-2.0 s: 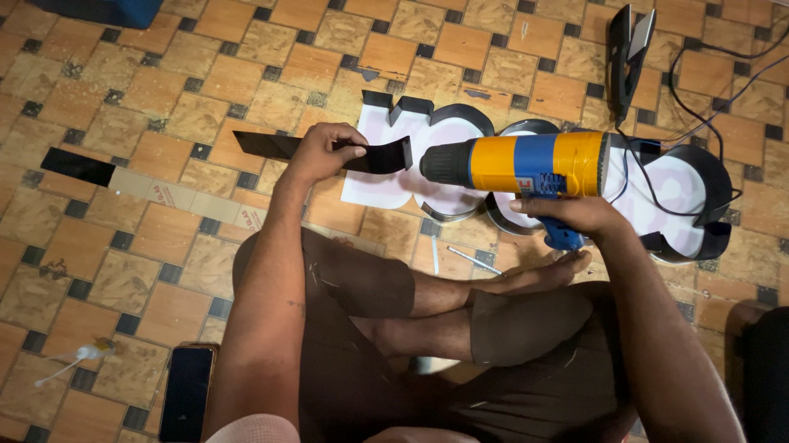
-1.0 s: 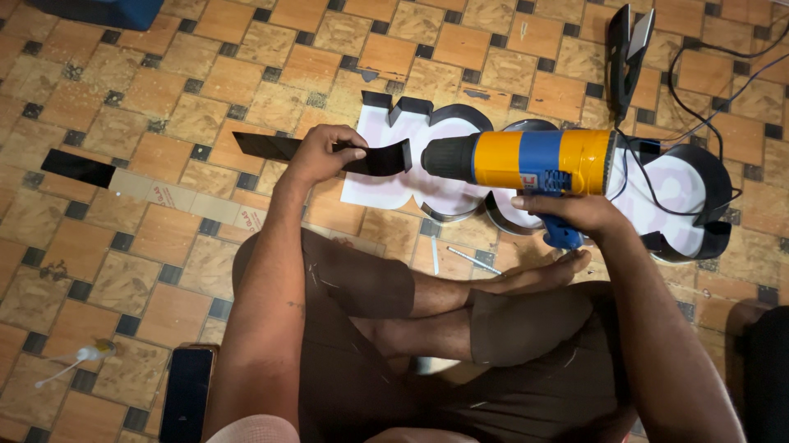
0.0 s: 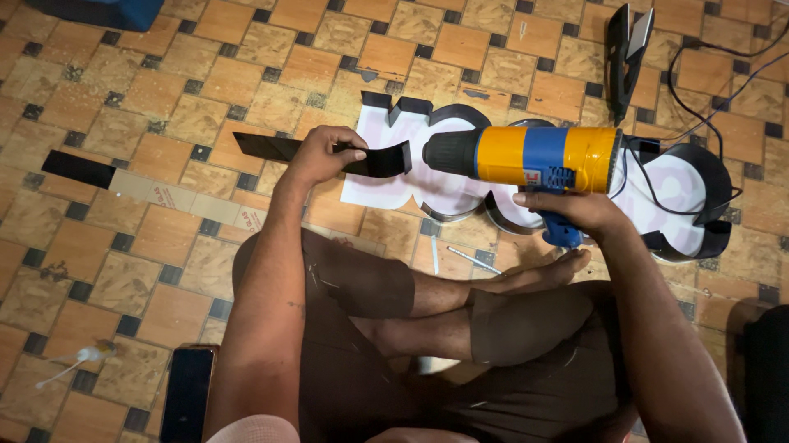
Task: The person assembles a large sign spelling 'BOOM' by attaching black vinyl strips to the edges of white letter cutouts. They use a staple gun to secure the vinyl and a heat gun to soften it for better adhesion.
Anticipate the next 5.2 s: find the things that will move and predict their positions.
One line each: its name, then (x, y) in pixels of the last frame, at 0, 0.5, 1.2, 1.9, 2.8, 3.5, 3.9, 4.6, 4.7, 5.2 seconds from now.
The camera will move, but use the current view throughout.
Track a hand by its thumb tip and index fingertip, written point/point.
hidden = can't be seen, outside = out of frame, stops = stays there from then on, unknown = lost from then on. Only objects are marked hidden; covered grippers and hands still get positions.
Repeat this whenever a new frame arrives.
yellow and blue heat gun: (538, 156) (540, 155) (538, 157) (539, 158) (613, 59) (526, 89) stops
black strip with a curved end: (323, 153) (323, 155) (323, 155) (322, 155) (320, 158) (280, 210) (294, 214) (298, 222) (298, 230) (298, 242)
thin silver rod: (475, 261) (475, 261) (475, 261) (475, 261) (475, 261) (475, 261) (464, 259) (427, 217) (412, 215) (397, 205)
left hand: (364, 158)/(365, 151) (365, 157)/(366, 150) (366, 156)/(367, 148) (366, 156)/(367, 148) (375, 167)/(374, 160) (376, 175)/(383, 172) (384, 181)/(384, 178) (379, 187)/(379, 183) (379, 188)/(378, 184) (375, 195)/(374, 193)
right hand: (521, 201)/(529, 192) (522, 201)/(531, 193) (525, 200)/(529, 190) (523, 202)/(529, 190) (619, 110)/(641, 74) (488, 146)/(493, 131) (474, 283)/(484, 267) (446, 236)/(446, 220) (427, 230)/(425, 211) (414, 229)/(413, 208)

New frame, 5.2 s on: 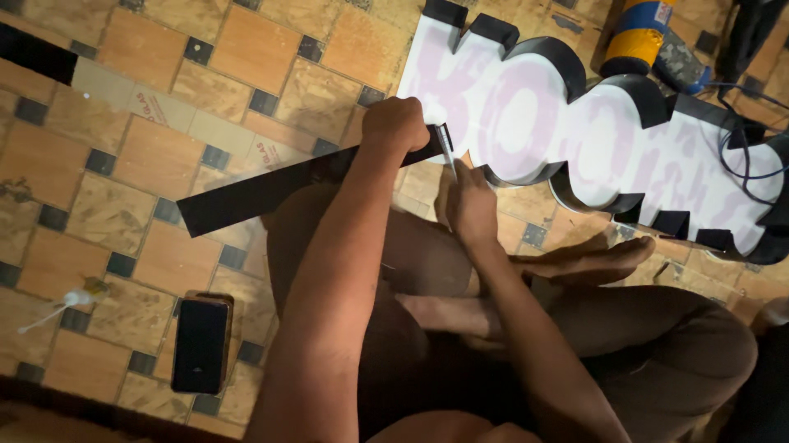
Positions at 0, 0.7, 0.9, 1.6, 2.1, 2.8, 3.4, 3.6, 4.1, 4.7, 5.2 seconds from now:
black strip with a curved end: (313, 176) (314, 180) (314, 180) (315, 171) (327, 169) (325, 167) (324, 168) (324, 163) (353, 106) (435, 152) (347, 129)
thin silver rod: (448, 154) (445, 146) (446, 144) (445, 142) (446, 142) (445, 143) (443, 143) (446, 141) (537, 166) (701, 211) (560, 181)
left hand: (411, 133)/(408, 129) (406, 136)/(409, 129) (403, 138)/(406, 131) (417, 142)/(409, 128) (417, 145)/(406, 129) (415, 127)/(402, 117) (411, 142)/(400, 127) (418, 140)/(412, 127) (477, 107)/(497, 94) (562, 236)/(598, 241) (430, 136)/(444, 133)
right hand: (454, 182)/(458, 158) (452, 180)/(450, 162) (447, 169)/(448, 167) (444, 169)/(448, 165) (443, 174)/(450, 157) (442, 173)/(449, 156) (440, 173)/(447, 156) (446, 177)/(452, 153) (550, 162)/(567, 141) (637, 240)/(647, 223) (556, 217)/(563, 211)

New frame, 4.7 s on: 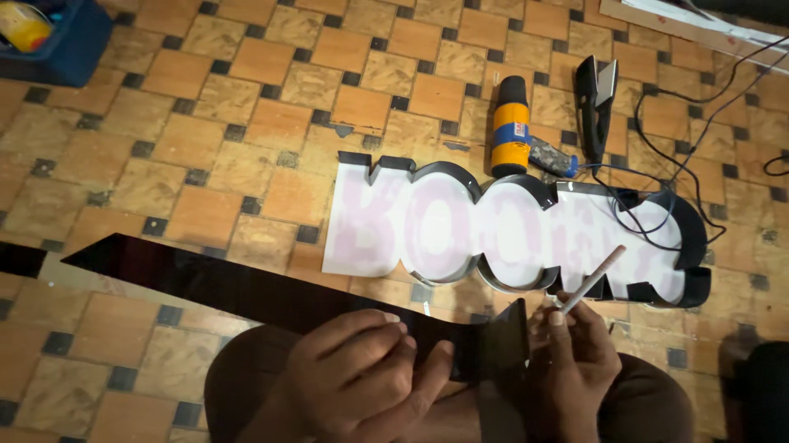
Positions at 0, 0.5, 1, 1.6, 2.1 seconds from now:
black strip with a curved end: (308, 305) (291, 267) (299, 273) (299, 298) (292, 297)
thin silver rod: (589, 283) (483, 274) (479, 217) stops
left hand: (429, 350)/(451, 351) (366, 257)/(377, 252) (371, 272)/(377, 271) (296, 334)/(323, 294) (295, 310)/(305, 290)
right hand: (554, 318)/(560, 299) (490, 307)/(497, 299) (435, 259)/(435, 242) (416, 303)/(412, 276) (414, 275)/(406, 261)

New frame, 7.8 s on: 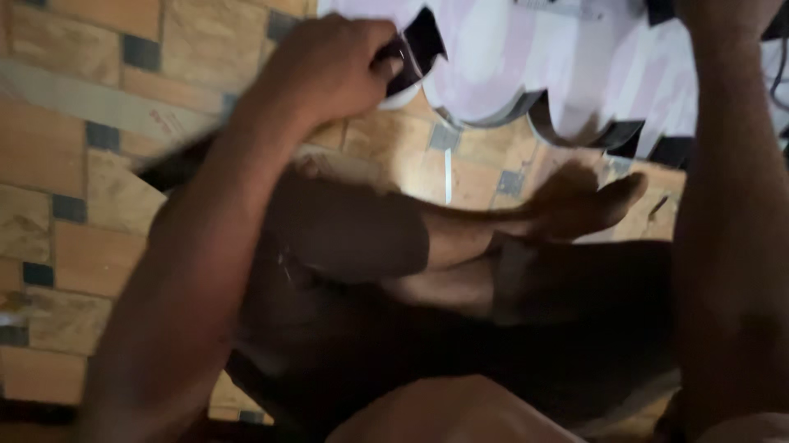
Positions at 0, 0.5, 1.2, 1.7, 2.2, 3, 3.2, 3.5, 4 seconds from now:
yellow and blue heat gun: hidden outside (640, 97) (598, 101) (567, 106) (602, 102) (616, 96) (606, 103) (510, 153)
black strip with a curved end: (290, 111) (268, 54) outside outside outside (229, 2) outside (227, 30) (294, 76)
left hand: (393, 73)/(383, 62) (423, 87)/(379, 55) (352, 23)/outside (320, 10)/outside (317, 8)/outside (345, 28)/outside (319, 17)/outside outside (377, 37)/(366, 15)

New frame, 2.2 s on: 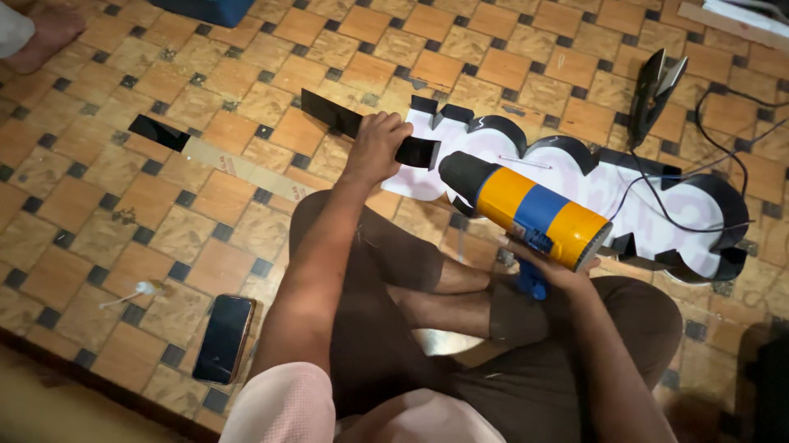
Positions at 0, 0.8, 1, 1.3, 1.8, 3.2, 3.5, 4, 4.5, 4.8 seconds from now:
yellow and blue heat gun: (533, 207) (550, 203) (558, 201) (553, 203) (498, 225) (479, 233) stops
black strip with a curved end: (366, 128) (355, 148) (361, 144) (350, 159) (377, 184) (350, 193) stops
left hand: (397, 153)/(409, 135) (408, 166)/(395, 122) (396, 159)/(400, 112) (396, 138)/(397, 121) (425, 168)/(420, 160) (415, 181)/(425, 171) (416, 183)/(426, 174) stops
right hand: (508, 244)/(512, 230) (517, 236)/(525, 229) (523, 235)/(530, 229) (523, 236)/(530, 226) (510, 238)/(519, 224) (510, 245)/(512, 230) stops

